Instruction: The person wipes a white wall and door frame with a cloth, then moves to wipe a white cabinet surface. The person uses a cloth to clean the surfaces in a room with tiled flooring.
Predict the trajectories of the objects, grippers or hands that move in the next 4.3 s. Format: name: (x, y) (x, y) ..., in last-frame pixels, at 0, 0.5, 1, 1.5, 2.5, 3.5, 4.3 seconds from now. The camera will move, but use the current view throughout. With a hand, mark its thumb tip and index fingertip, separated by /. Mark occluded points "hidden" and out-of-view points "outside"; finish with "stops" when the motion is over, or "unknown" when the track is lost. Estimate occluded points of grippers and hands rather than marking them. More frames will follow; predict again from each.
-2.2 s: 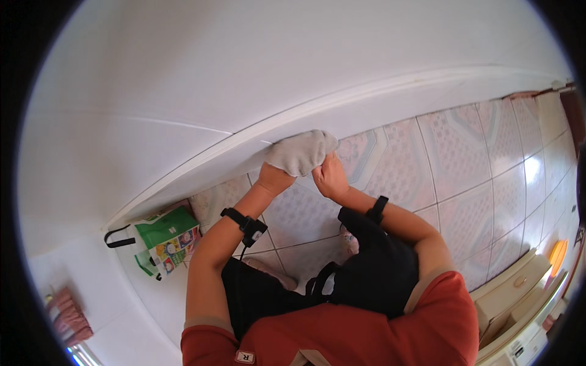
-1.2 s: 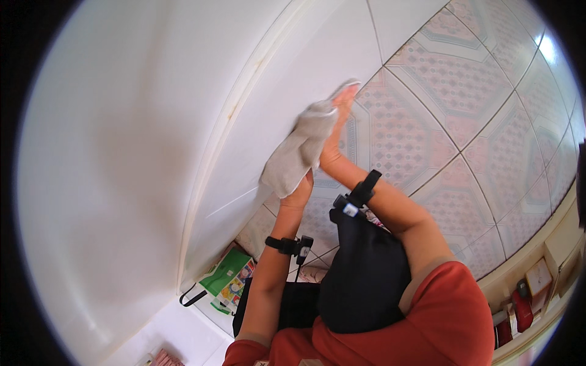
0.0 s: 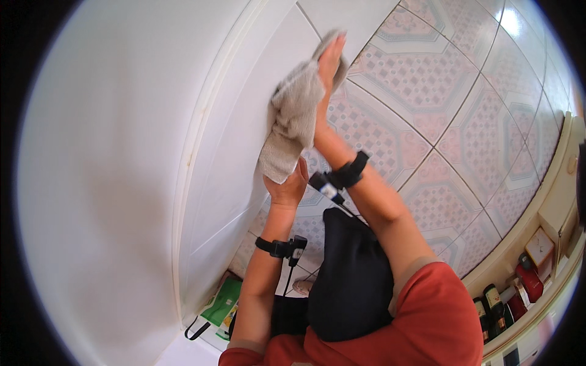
grey cleaning cloth: (298, 110) (296, 123) (275, 125) (247, 181) (261, 204) (266, 157) (275, 89)
left hand: (299, 156)/(294, 141) (293, 156)/(286, 143) (283, 174)/(268, 159) (275, 199)/(257, 188) (263, 224)/(255, 210) (268, 195)/(258, 182) (271, 156)/(250, 141)
right hand: (303, 61)/(338, 38) (308, 78)/(336, 64) (274, 89)/(302, 43) (239, 190)/(232, 165) (248, 197)/(251, 182) (261, 128)/(281, 92) (263, 6)/outside

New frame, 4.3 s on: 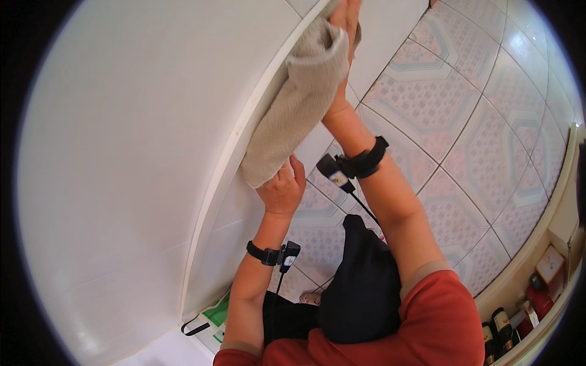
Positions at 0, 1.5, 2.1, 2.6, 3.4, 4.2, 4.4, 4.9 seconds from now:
grey cleaning cloth: (300, 99) (220, 135) (253, 75) (203, 121) (266, 39) (316, 19) (308, 37) outside
left hand: (294, 156)/(278, 141) (277, 163)/(245, 147) (271, 163)/(243, 152) (273, 163)/(244, 150) (287, 144)/(262, 120) (299, 124)/(281, 90) (300, 121)/(279, 86) (305, 116)/(287, 79)
right hand: (294, 41)/outside (196, 122)/(192, 47) (221, 55)/outside (178, 93)/(177, 19) outside outside outside outside

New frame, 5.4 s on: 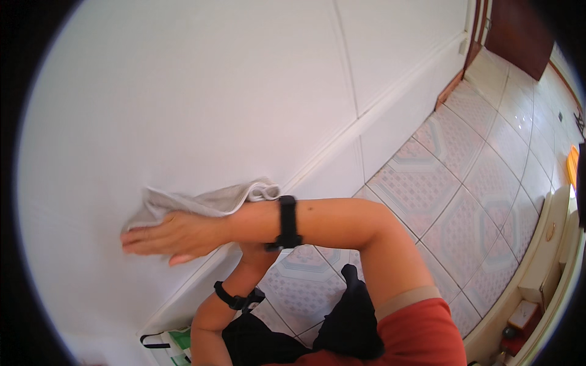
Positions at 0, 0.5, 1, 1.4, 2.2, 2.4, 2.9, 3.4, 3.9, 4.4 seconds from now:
grey cleaning cloth: (203, 201) (222, 158) (134, 208) (146, 142) (139, 236) (202, 201) (209, 235) (285, 182) (259, 202) (300, 163)
left hand: (280, 227)/(275, 209) (202, 219)/(186, 206) (154, 231)/(125, 231) (209, 220)/(184, 204) (155, 259)/(117, 255) (209, 230)/(166, 221) (213, 246)/(178, 231) (242, 241)/(218, 221) (237, 243)/(212, 222) (257, 230)/(248, 208)
right hand: (169, 266)/(131, 245) (222, 42)/outside (115, 197)/(95, 140) (89, 124)/(86, 56) (118, 247)/(102, 195) (201, 167)/(228, 119) (226, 192)/(245, 166) (338, 140)/(361, 130) (268, 178)/(284, 162) (350, 137)/(369, 134)

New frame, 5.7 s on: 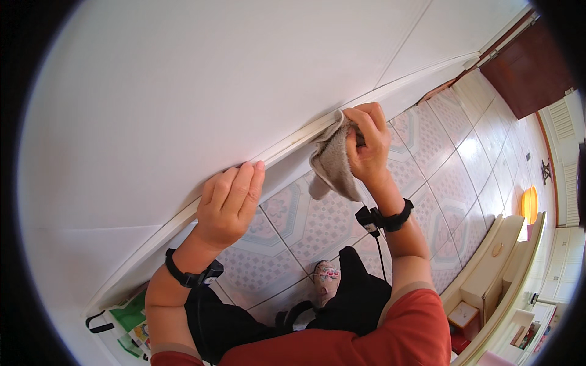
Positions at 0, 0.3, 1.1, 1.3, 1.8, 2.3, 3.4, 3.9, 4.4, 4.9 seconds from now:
grey cleaning cloth: (333, 160) (300, 157) (277, 160) (316, 176) (324, 157) (319, 163) (282, 156) (279, 158) (286, 155) (347, 144)
right hand: (350, 127)/(344, 114) (315, 142)/(309, 133) (290, 158)/(277, 148) (348, 125)/(338, 111) (345, 125)/(336, 114) (334, 129)/(325, 119) (292, 151)/(286, 148) (292, 157)/(283, 148) (290, 153)/(283, 148) (381, 110)/(376, 94)

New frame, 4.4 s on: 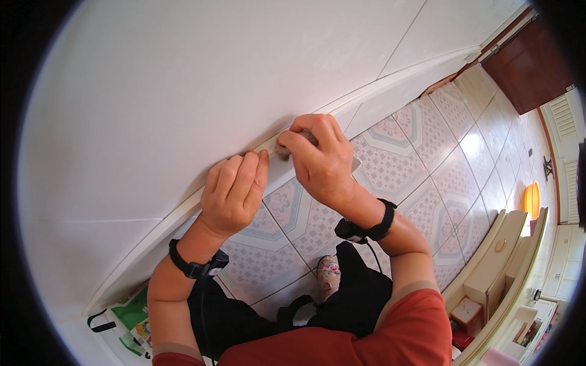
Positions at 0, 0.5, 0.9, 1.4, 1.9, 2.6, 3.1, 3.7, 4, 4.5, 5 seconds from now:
grey cleaning cloth: (291, 145) (352, 135) (340, 55) (323, 72) (435, 69) (317, 105) outside hidden (203, 49) (372, 91) (339, 93)
left hand: (254, 162)/(263, 152) (254, 163)/(263, 153) (249, 164)/(258, 153) (247, 162)/(257, 154) (251, 162)/(260, 153) (254, 166)/(262, 147) (253, 177)/(259, 159) (258, 175)/(258, 162) (264, 173)/(266, 160) (240, 179)/(254, 174) (217, 209)/(232, 197)
right hand: (295, 143)/(289, 137) (385, 101)/(380, 86) (367, 33)/outside (333, 66)/(376, 22) (439, 47)/(451, 42) (339, 77)/(378, 51) unknown

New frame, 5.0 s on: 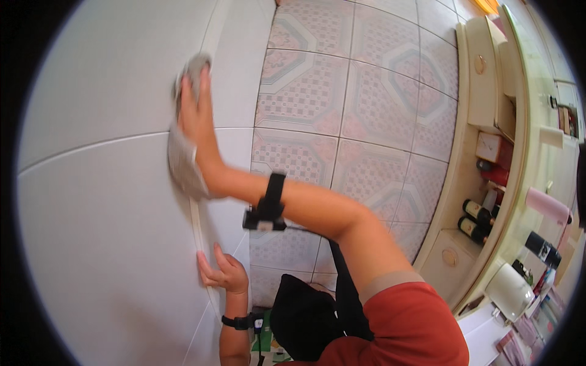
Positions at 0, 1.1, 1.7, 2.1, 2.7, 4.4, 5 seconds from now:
grey cleaning cloth: (185, 137) (450, 300) hidden hidden hidden hidden hidden
left hand: (215, 255)/(213, 244) (523, 276)/(475, 273) unknown
right hand: (183, 112)/(189, 74) (496, 215)/(470, 180) unknown

